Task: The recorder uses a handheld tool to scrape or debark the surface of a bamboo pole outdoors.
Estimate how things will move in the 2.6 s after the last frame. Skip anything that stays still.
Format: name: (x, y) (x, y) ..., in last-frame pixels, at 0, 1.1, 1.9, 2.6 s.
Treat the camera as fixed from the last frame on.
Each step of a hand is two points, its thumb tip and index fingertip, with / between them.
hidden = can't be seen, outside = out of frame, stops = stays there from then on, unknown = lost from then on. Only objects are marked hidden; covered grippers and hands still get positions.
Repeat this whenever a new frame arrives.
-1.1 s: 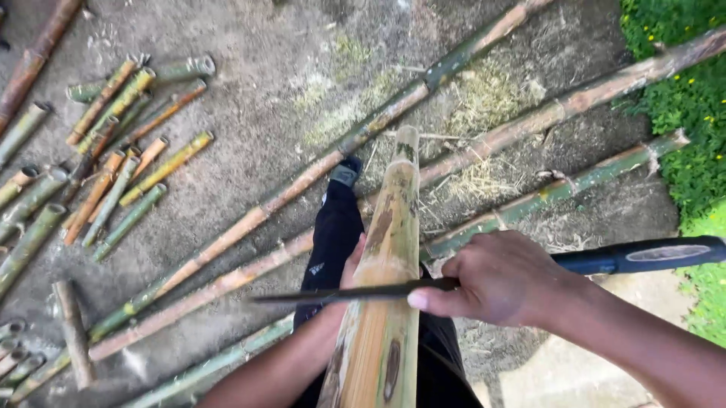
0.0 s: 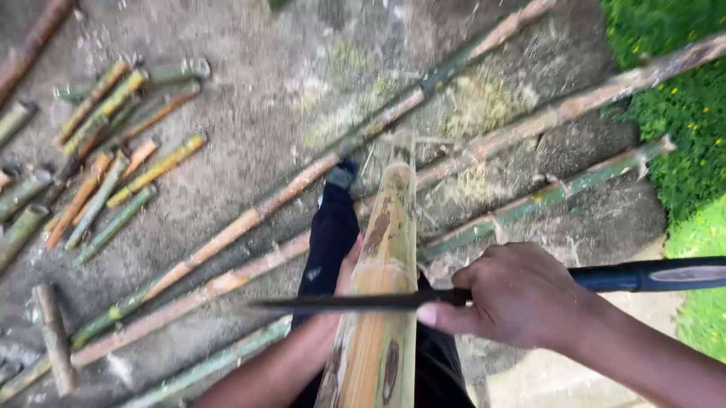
machete with dark blue handle: (499, 292) (526, 277) (493, 301) (499, 283)
right hand: (427, 303)/(488, 297) (430, 294)/(503, 309) (436, 295)/(479, 316) (435, 280)/(479, 299)

